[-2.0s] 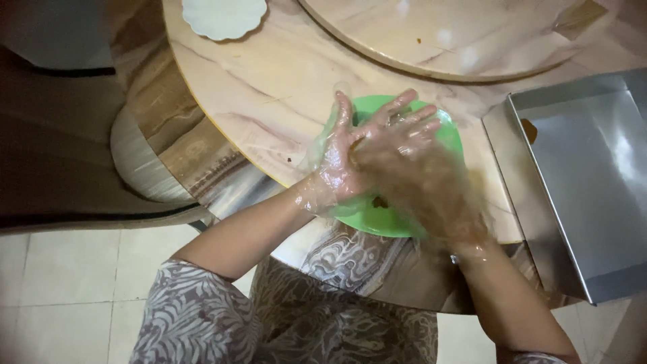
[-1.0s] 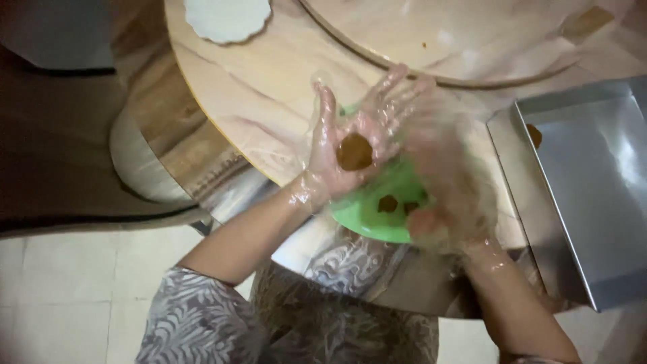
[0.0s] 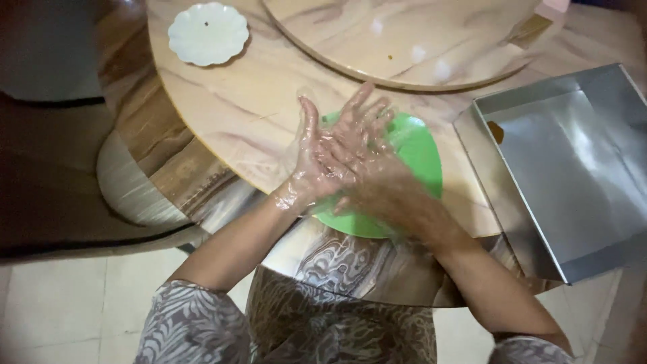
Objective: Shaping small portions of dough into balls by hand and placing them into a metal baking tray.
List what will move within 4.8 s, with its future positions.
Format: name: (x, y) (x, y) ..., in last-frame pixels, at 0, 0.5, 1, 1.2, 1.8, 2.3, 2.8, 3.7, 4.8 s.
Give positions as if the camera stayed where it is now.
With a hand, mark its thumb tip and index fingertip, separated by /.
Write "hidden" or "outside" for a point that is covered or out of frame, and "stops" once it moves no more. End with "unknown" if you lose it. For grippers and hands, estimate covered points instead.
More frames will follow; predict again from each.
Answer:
brown dough piece: (342, 162) (348, 169) (349, 172) (349, 173) (349, 176) hidden hidden (344, 157) (353, 176)
left hand: (300, 97)/(375, 80) (321, 110)/(378, 111) (317, 110)/(384, 100) (299, 104)/(363, 87) (310, 110)/(379, 104) (326, 120)/(394, 111) (319, 111)/(387, 100) (307, 110)/(375, 103) (329, 109)/(392, 115)
right hand: (341, 214)/(334, 155) (342, 181)/(347, 160) (352, 179)/(343, 181) (336, 219)/(316, 171) (340, 191)/(340, 158) (360, 177)/(362, 170) (340, 157)/(354, 126) (343, 179)/(349, 164) (357, 173)/(360, 165)

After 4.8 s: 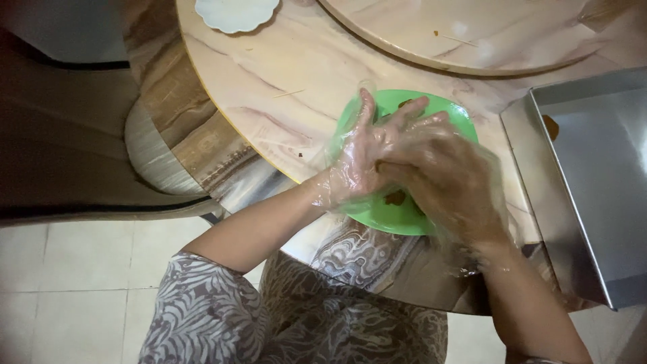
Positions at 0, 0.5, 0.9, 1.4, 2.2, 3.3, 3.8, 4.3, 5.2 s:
brown dough piece: (382, 166) (362, 162) (366, 164) (372, 167) (374, 143) (356, 144) (355, 146) (361, 145) hidden
left hand: (361, 87)/(433, 99) (337, 77)/(421, 75) (343, 85)/(419, 85) (349, 86)/(437, 90) (331, 76)/(420, 67) (321, 72)/(408, 60) (324, 70)/(409, 61) (326, 69)/(416, 62) (351, 80)/(439, 89)
right hand: (386, 163)/(392, 155) (358, 203)/(357, 148) (338, 211)/(350, 137) (375, 161)/(372, 120) (348, 219)/(356, 149) (352, 200)/(365, 130) (351, 208)/(366, 143) (354, 213)/(356, 151) (383, 170)/(355, 153)

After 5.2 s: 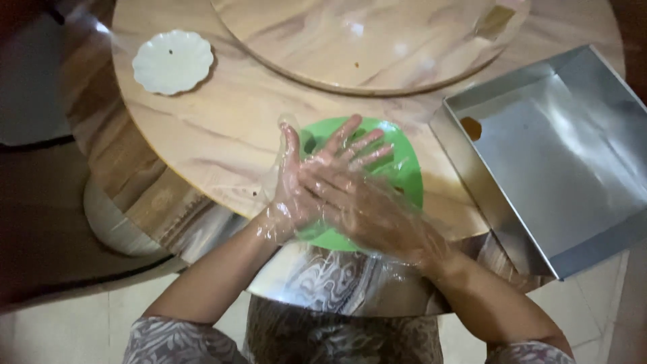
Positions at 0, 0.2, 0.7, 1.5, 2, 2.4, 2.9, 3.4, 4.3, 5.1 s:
brown dough piece: hidden hidden hidden hidden (305, 167) (310, 175) (330, 186) (322, 180) (305, 169) (311, 181)
left hand: (282, 125)/(361, 118) (280, 125)/(358, 115) (274, 126)/(349, 110) (260, 122)/(340, 102) (254, 120)/(331, 98) (259, 123)/(339, 103) (283, 132)/(357, 119) (275, 131)/(354, 113) (257, 123)/(330, 100) (271, 130)/(347, 110)
right hand: (328, 199)/(294, 190) (328, 199)/(299, 191) (325, 205)/(295, 193) (303, 229)/(288, 181) (301, 250)/(286, 204) (326, 215)/(317, 197) (323, 199)/(331, 169) (323, 199)/(310, 179) (309, 239)/(300, 201) (325, 203)/(318, 171)

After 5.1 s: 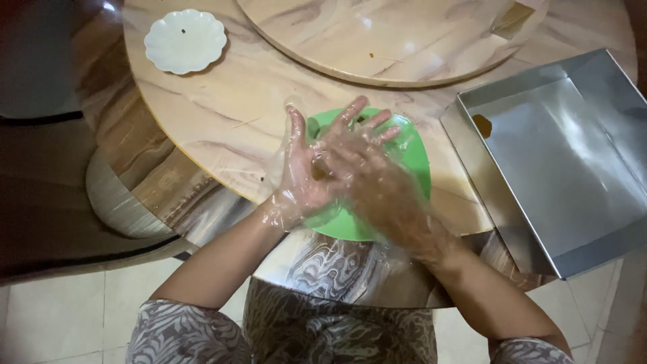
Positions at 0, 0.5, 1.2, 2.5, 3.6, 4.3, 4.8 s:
brown dough piece: (321, 168) (340, 177) (333, 163) (333, 188) hidden (315, 150) (319, 153)
left hand: (285, 114)/(363, 98) (310, 130)/(369, 128) (304, 122)/(377, 117) (306, 127)/(374, 117) (290, 116)/(358, 100) (275, 108)/(345, 90) (275, 111)/(344, 90)
right hand: (334, 191)/(329, 158) (331, 175)/(339, 163) (340, 179)/(336, 166) (330, 181)/(354, 165) (325, 201)/(324, 174) (309, 226)/(306, 170) (306, 242)/(308, 188)

